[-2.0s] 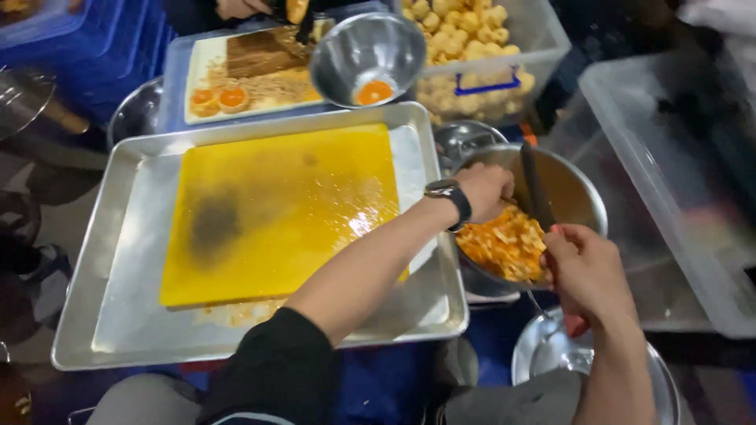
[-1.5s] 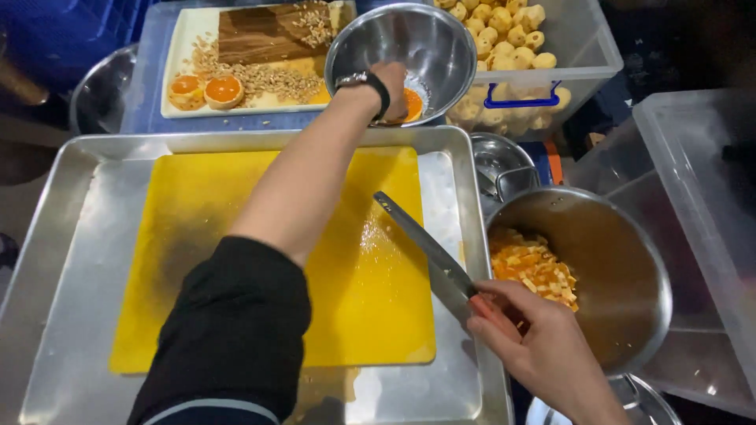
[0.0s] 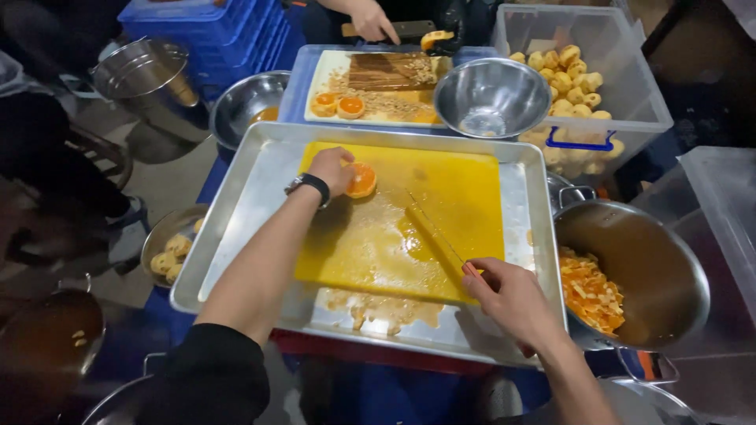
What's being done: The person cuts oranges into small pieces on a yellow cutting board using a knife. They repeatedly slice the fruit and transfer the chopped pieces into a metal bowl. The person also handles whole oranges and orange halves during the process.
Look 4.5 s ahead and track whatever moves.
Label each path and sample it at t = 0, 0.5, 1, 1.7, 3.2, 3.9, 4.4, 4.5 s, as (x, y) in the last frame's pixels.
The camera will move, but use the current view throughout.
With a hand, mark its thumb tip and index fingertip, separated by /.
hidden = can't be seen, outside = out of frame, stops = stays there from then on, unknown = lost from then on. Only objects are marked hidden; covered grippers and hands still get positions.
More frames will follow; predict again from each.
knife with red handle: (458, 260) (447, 276) (437, 272) (418, 268) (434, 308) (453, 267) (439, 265) (438, 263)
orange half: (360, 179) (400, 226) (403, 227) (404, 220) (397, 223) (418, 218) stops
left hand: (351, 167)/(352, 161) (395, 250)/(400, 204) (403, 239)/(400, 215) (402, 241)/(397, 217) (378, 239)/(387, 210) (417, 241)/(400, 213) (416, 232)/(418, 205) (417, 232)/(418, 205)
right hand: (466, 275)/(467, 268) (452, 296)/(448, 294) (445, 286)/(446, 284) (427, 288)/(429, 290) (447, 328)/(450, 355) (459, 284)/(454, 293) (441, 282)/(440, 295) (444, 281)/(443, 295)

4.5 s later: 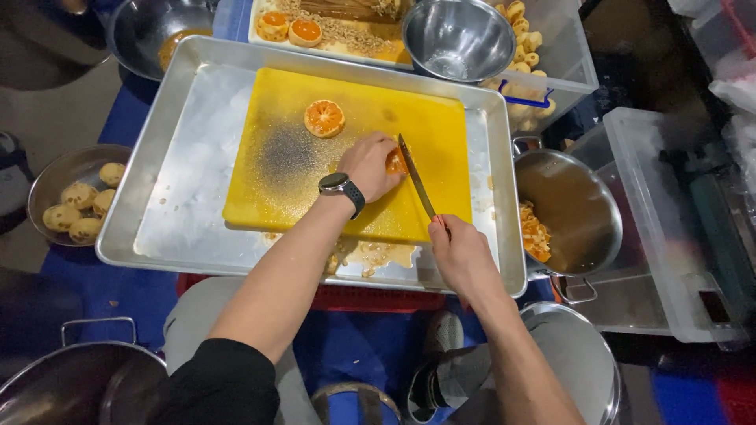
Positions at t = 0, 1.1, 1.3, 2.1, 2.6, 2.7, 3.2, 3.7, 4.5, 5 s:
knife with red handle: (426, 204) (415, 209) (407, 191) (401, 200) (415, 230) (421, 219) (416, 200) (420, 198) (386, 177) (405, 206)
orange half: (396, 161) (397, 157) (399, 158) (397, 158) (398, 159) (397, 157) (413, 155) stops
orange half: (324, 118) (324, 118) (324, 118) (324, 118) (324, 118) (324, 118) (326, 117) (353, 153) stops
left hand: (395, 175)/(395, 148) (390, 177)/(387, 157) (390, 179)/(389, 156) (378, 175)/(378, 166) (379, 175)/(377, 161) (378, 174)/(379, 159) (321, 139)/(306, 109) (351, 169)/(359, 133) (353, 171)/(348, 155) (358, 169)/(348, 154)
right hand: (435, 221)/(429, 236) (419, 225)/(417, 235) (412, 204)/(409, 215) (404, 217)/(402, 229) (426, 249)/(424, 271) (425, 241)/(424, 258) (427, 216)/(428, 224) (427, 214)/(424, 222) (393, 191)/(394, 202) (415, 223)/(416, 239)

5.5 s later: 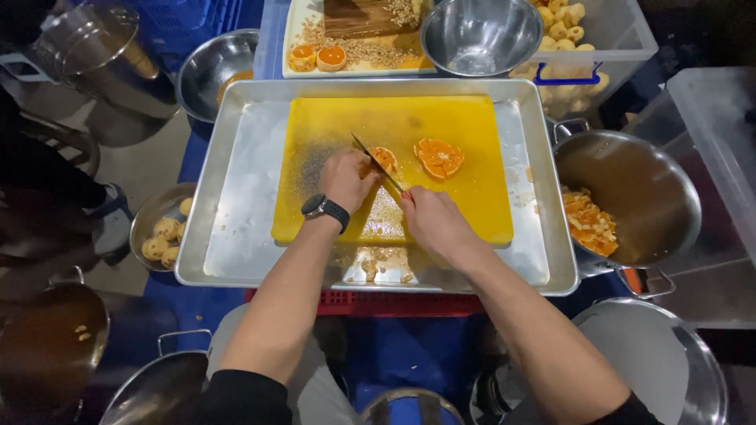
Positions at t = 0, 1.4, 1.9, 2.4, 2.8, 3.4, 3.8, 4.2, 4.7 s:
knife with red handle: (395, 184) (448, 264) (442, 209) (433, 205) (430, 215) (419, 209) (425, 215) (405, 204) (409, 225)
orange half: (380, 162) (380, 166) (389, 176) stops
left hand: (377, 180)/(371, 167) (366, 184)/(385, 154) (388, 201)/(378, 167) (393, 193)/(382, 161) (395, 190)/(387, 158) (396, 188)/(388, 165) (388, 193)/(381, 169) (385, 192)/(382, 168) (379, 190)/(376, 181)
right hand: (403, 198)/(408, 211) (479, 270)/(472, 275) (450, 224)/(448, 237) (440, 222)/(439, 228) (439, 231)/(435, 247) (426, 226)/(428, 243) (436, 231)/(435, 251) (409, 220)/(415, 229) (422, 237)/(422, 260)

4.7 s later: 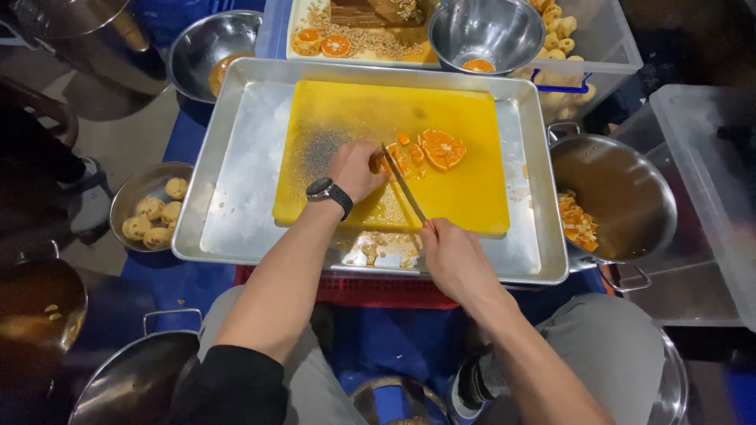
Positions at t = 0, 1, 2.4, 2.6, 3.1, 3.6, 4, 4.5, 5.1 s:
knife with red handle: (416, 208) (495, 184) (640, 219) (674, 238) (669, 209) (505, 212) (506, 219) (661, 218) (527, 200)
orange half: (395, 161) (409, 150) hidden hidden hidden hidden hidden hidden hidden
handful of chopped orange pieces: hidden (427, 152) (620, 127) hidden hidden hidden hidden hidden hidden
left hand: (382, 175)/(380, 167) (389, 147)/(385, 141) (611, 134)/(613, 116) (598, 175)/(585, 163) (556, 117)/(552, 107) (438, 152)/(438, 122) (446, 160)/(448, 152) (600, 175)/(600, 167) (486, 72)/(488, 44)
right hand: (428, 220)/(426, 243) (497, 195)/(496, 207) (649, 212)/(630, 225) (670, 247)/(650, 261) (663, 221)/(648, 226) (514, 219)/(501, 223) (513, 226)/(500, 234) (669, 228)/(653, 225) (544, 220)/(535, 211)

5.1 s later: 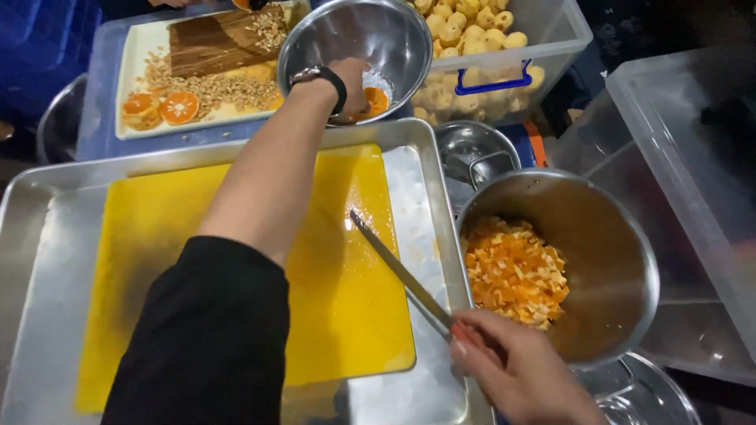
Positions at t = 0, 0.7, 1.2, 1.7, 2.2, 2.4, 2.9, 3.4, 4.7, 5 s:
knife with red handle: (432, 307) (438, 313) (292, 364) (254, 353) (232, 376) (222, 374) (224, 384) (196, 336) (252, 381) (249, 387)
orange half: (371, 103) (328, 74) (216, 270) (219, 265) (216, 266) (226, 259) (217, 265) (225, 262) (241, 286) (249, 280)
left hand: (367, 109)/(367, 68) (335, 80)/(324, 62) (207, 280)/(189, 245) (228, 292)/(215, 269) (220, 297)/(208, 279) (226, 291)/(216, 272) (215, 296)/(200, 277) (210, 293)/(205, 282) (238, 324)/(213, 264) (246, 317)/(233, 269)
right hand: (453, 348)/(448, 318) (449, 350)/(444, 325) (298, 397)/(314, 374) (258, 379)/(281, 355) (233, 415)/(263, 398) (220, 414)/(252, 387) (231, 413)/outside (202, 352)/(225, 358) (255, 409)/(270, 408) (253, 419)/(271, 416)

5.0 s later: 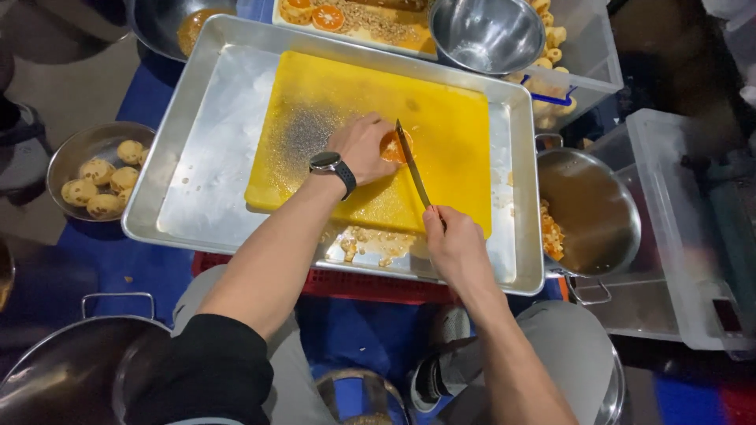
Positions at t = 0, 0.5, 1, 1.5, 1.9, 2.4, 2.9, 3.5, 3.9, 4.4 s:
knife with red handle: (423, 194) (426, 216) (398, 172) (405, 213) (391, 187) (460, 195) (448, 230) (567, 204) (671, 269) (673, 249)
orange half: (397, 146) (395, 145) (399, 144) (395, 144) (396, 147) (398, 143) (423, 133) (506, 94) hidden hidden
left hand: (396, 167)/(392, 134) (394, 165)/(387, 136) (384, 165)/(386, 142) (378, 162)/(375, 145) (376, 158)/(373, 153) (366, 137)/(363, 129) (433, 134)/(425, 134) (508, 87)/(510, 79) (618, 176)/(583, 174) (430, 156)/(427, 133)
right hand: (429, 209)/(422, 222) (434, 234)/(432, 253) (404, 186)/(403, 205) (418, 228)/(414, 245) (403, 199)/(404, 223) (467, 203)/(457, 218) (446, 209)/(427, 220) (537, 198)/(520, 205) (655, 264)/(632, 280) (628, 258)/(628, 248)

